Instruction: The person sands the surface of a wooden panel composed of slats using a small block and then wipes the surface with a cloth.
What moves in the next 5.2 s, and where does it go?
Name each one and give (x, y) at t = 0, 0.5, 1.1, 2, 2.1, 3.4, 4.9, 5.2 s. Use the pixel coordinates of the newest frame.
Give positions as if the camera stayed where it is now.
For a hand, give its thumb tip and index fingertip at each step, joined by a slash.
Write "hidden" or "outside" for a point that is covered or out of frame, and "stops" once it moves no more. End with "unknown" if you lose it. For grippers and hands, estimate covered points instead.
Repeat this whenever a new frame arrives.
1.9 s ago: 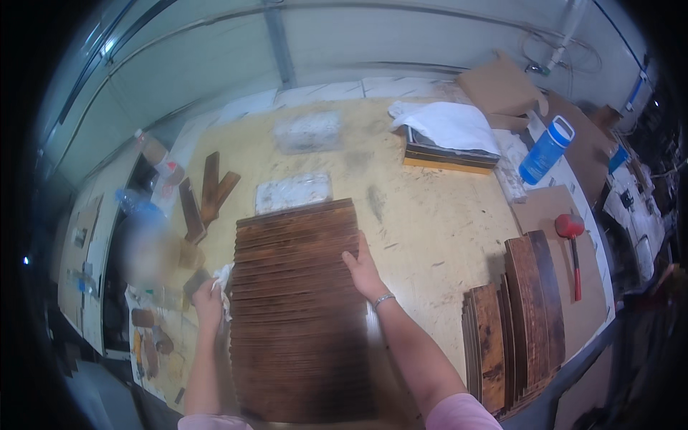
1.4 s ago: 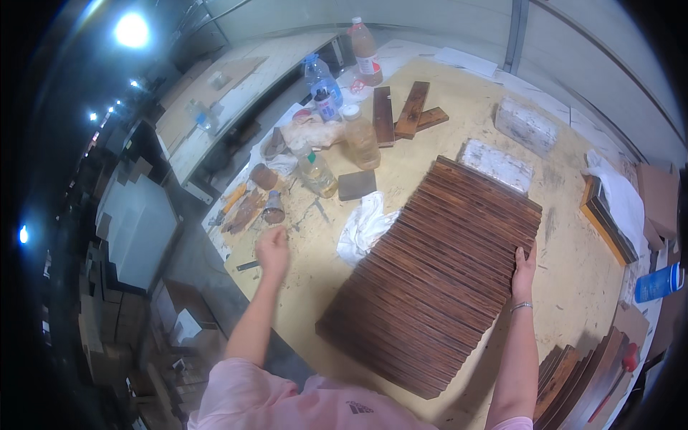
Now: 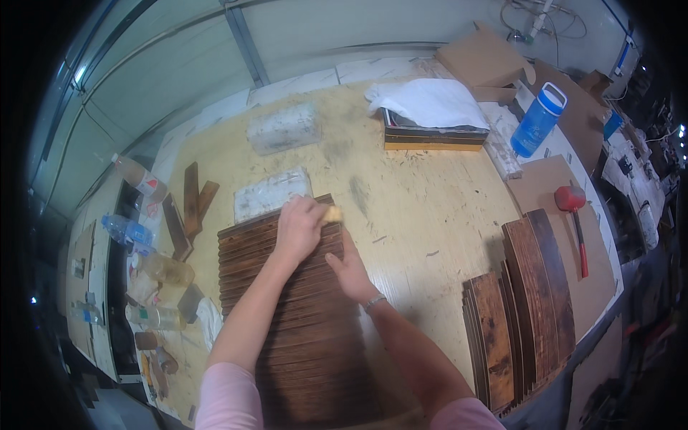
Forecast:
gray sanding block: (190, 302) (190, 302) (193, 300) (196, 298) (195, 297) (307, 215) (191, 296) (191, 296)
small yellow brush: (330, 215) (321, 216) (201, 291) (177, 350) (177, 350) hidden (184, 344) (186, 351)
left hand: (320, 218)/(325, 206) (318, 228)/(317, 216) (200, 300)/(193, 291) (199, 312)/(189, 295) (198, 309)/(187, 292) (303, 235)/(313, 211) (183, 352)/(178, 349) (189, 355)/(184, 352)
right hand: (327, 254)/(344, 226) (330, 253)/(347, 227) (331, 251)/(346, 226) (337, 249)/(350, 224) (338, 249)/(351, 224) (331, 258)/(348, 228) (348, 244)/(355, 220) (339, 247)/(353, 224)

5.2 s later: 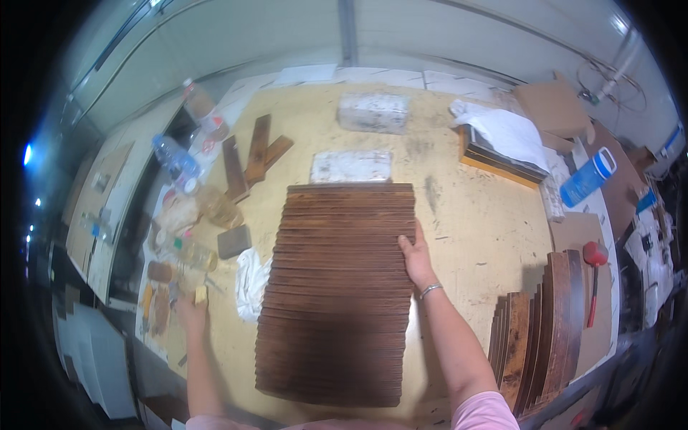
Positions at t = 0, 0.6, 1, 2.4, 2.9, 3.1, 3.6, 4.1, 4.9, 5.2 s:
small yellow brush: (200, 295) (410, 203) (413, 209) (246, 230) (206, 283) stops
crumpled white cloth: (252, 284) (252, 284) (252, 284) (252, 284) (255, 278) (268, 246) (352, 202) (404, 191) (277, 233) (373, 238)
left hand: (203, 299)/(197, 295) (398, 213)/(404, 198) (397, 213)/(404, 202) (245, 239)/(240, 226) (257, 283)/(258, 270) (268, 241)/(268, 226) (348, 201)/(355, 187) (402, 204)/(415, 195) (274, 241)/(281, 232) (373, 257)/(385, 246)
right hand: (401, 236)/(416, 219) (392, 239)/(412, 219) (389, 240)/(407, 221) (396, 240)/(410, 221) (399, 240)/(412, 222) (402, 247)/(420, 227) (399, 249)/(419, 229) (396, 250)/(414, 231) (396, 245)/(416, 227) (403, 249)/(416, 234)

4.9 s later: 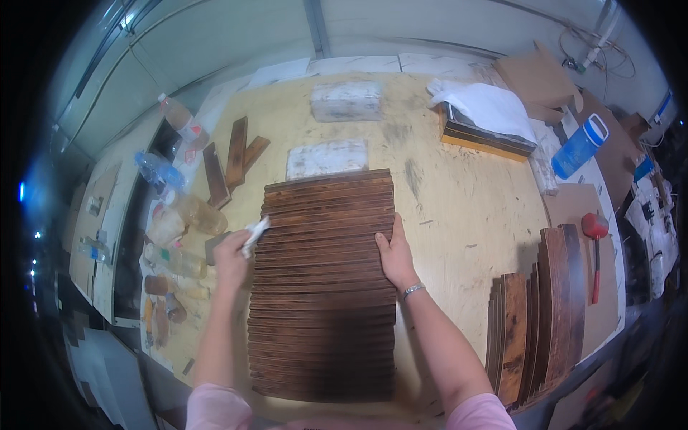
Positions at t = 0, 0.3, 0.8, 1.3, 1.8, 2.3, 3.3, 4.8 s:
crumpled white cloth: (254, 235) (349, 229) (348, 256) (313, 261) (276, 262) (312, 258) (344, 256) (284, 263)
left hand: (256, 244)/(261, 234) (354, 248)/(365, 235) (351, 275)/(365, 267) (325, 269)/(335, 264) (291, 267)/(292, 264) (327, 260)/(328, 259) (356, 266)/(355, 264) (339, 267)/(326, 257)
right hand: (379, 234)/(398, 213) (385, 237)/(399, 220) (374, 286)/(397, 251) unknown

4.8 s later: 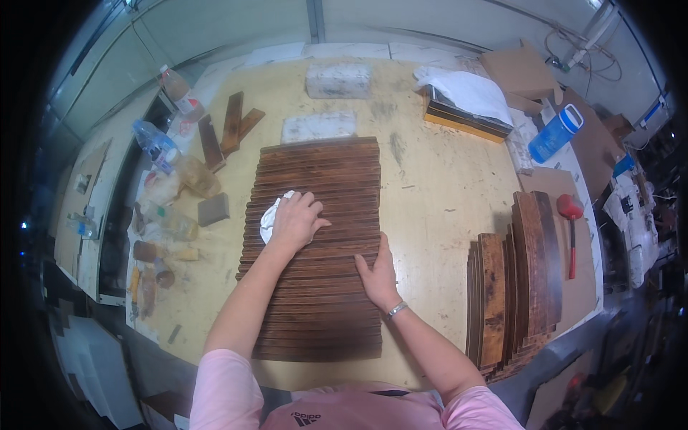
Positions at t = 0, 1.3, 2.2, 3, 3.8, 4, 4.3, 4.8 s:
crumpled white cloth: (276, 218) (287, 219) (221, 279) stops
thin metal scraper blade: (174, 333) (174, 333) hidden (189, 343) (307, 219) (311, 224) (313, 223) (320, 223)
left hand: (327, 225)/(316, 214) (341, 217)/(326, 213) (181, 318)/(176, 312) (192, 349)/(184, 347) (297, 228)/(304, 220) (301, 230)/(310, 222) (303, 229)/(313, 222) (310, 225)/(321, 222)
right hand: (358, 256)/(380, 231) (361, 254)/(380, 233) (367, 249)/(389, 227) (363, 246)/(382, 225) (352, 240)/(381, 211) stops

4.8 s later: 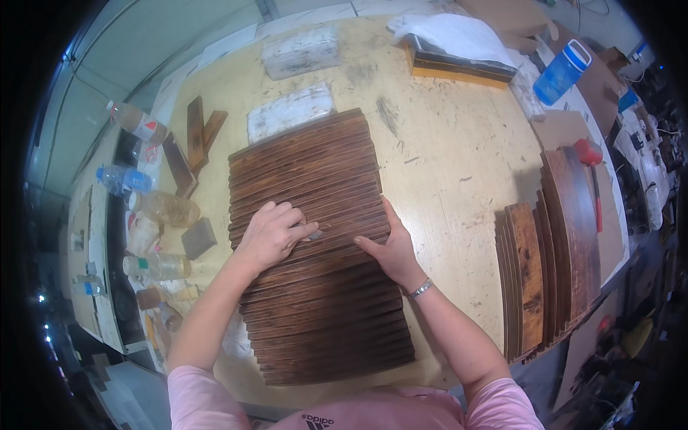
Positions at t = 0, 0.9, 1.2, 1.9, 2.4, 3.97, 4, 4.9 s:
small yellow brush: (185, 293) (185, 293) (185, 293) (185, 293) (185, 293) (261, 240) (253, 240) (329, 209)
thin metal scraper blade: (314, 234) (380, 214) (360, 204) (246, 327) (214, 363) stops
left hand: (304, 234)/(316, 228) (369, 212)/(379, 208) (343, 210)/(351, 197) (211, 352)/(210, 349) (173, 306)/(170, 299) (251, 243)/(261, 232) (248, 241)/(257, 229) (329, 223)/(332, 200)
right hand: (357, 238)/(384, 196) (353, 242)/(380, 203) (352, 241)/(379, 203) (371, 226)/(384, 196) (373, 224)/(386, 195) (353, 245)/(381, 203) stops

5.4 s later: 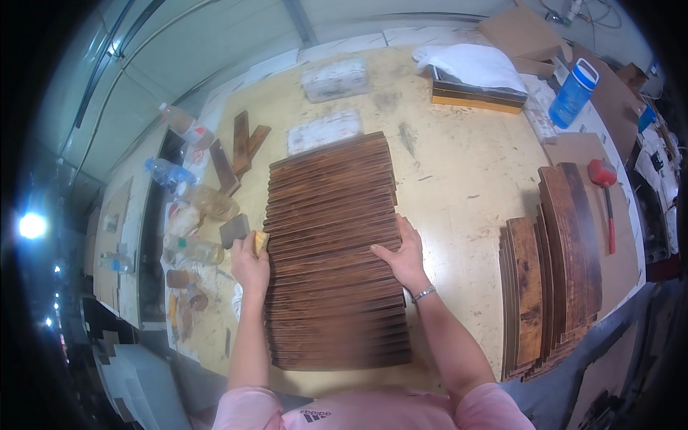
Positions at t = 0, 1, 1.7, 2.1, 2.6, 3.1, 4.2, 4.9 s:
small yellow brush: (260, 242) (211, 314) stops
crumpled white cloth: (238, 303) (238, 303) (238, 303) (238, 303) (251, 307) (259, 241) (295, 250) (394, 269)
left hand: (266, 247)/(259, 229) (277, 339)/(283, 320) outside outside (238, 298)/(235, 282) (256, 238)/(252, 219) (285, 245)/(280, 225) (354, 286)/(362, 267)
right hand: (373, 248)/(400, 215) (386, 238)/(399, 211) (406, 284)/(412, 260) (409, 285)/(414, 261) (416, 282)/(417, 264) (422, 284)/(426, 266) (416, 284)/(420, 263) (390, 258)/(399, 233)

